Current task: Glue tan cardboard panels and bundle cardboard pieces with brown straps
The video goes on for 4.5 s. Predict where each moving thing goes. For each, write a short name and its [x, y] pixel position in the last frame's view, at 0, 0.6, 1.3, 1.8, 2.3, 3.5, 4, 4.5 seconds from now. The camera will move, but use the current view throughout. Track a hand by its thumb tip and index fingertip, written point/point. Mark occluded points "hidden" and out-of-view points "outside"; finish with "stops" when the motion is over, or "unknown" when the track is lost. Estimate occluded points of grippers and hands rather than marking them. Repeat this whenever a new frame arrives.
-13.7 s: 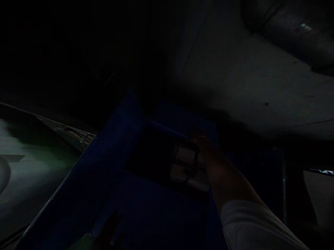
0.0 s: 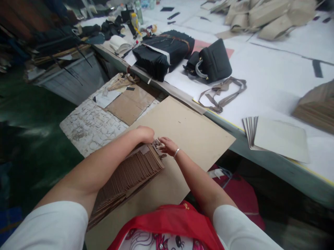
stack of brown cardboard pieces: [128, 179] [134, 177] [141, 172] [127, 174] [132, 173] [118, 174] [149, 139] [118, 174]
brown fabric strap: [157, 146] [168, 140] [166, 151] [173, 141] [177, 139] [149, 145] stops
left hand: [153, 141]/[150, 139] [161, 146]/[158, 146] [159, 144]/[161, 147] [156, 144]/[156, 145] [163, 138]/[160, 141] [137, 137]/[135, 125] [149, 139]/[152, 134] [146, 134]/[149, 133]
right hand: [158, 139]/[160, 140] [172, 134]/[174, 138] [165, 147]/[164, 145] [192, 138]/[196, 142] [192, 145]/[191, 140] [150, 138]/[156, 144] unknown

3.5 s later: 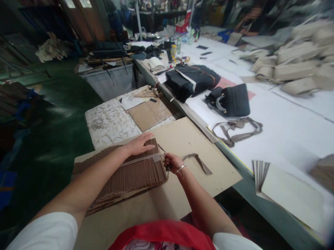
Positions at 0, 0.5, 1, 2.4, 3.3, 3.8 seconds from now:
stack of brown cardboard pieces: [125, 175] [158, 151] [123, 175] [128, 173] [131, 172] [130, 171]
brown fabric strap: [159, 158] [159, 159] [159, 160] [174, 161] [164, 156] [159, 189]
left hand: [152, 147]/[153, 136] [159, 152]/[163, 148] [159, 147]/[162, 146] [162, 147]/[161, 149] [163, 146]/[163, 148] [165, 148]/[161, 150]

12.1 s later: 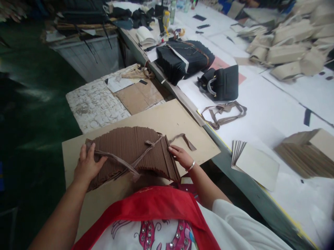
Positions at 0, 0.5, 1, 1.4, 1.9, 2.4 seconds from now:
right hand: [169, 148]/[166, 147] [175, 148]/[171, 142] [171, 147]/[169, 143] [176, 148]/[170, 143] [171, 148]/[169, 144] [170, 149]/[169, 144]

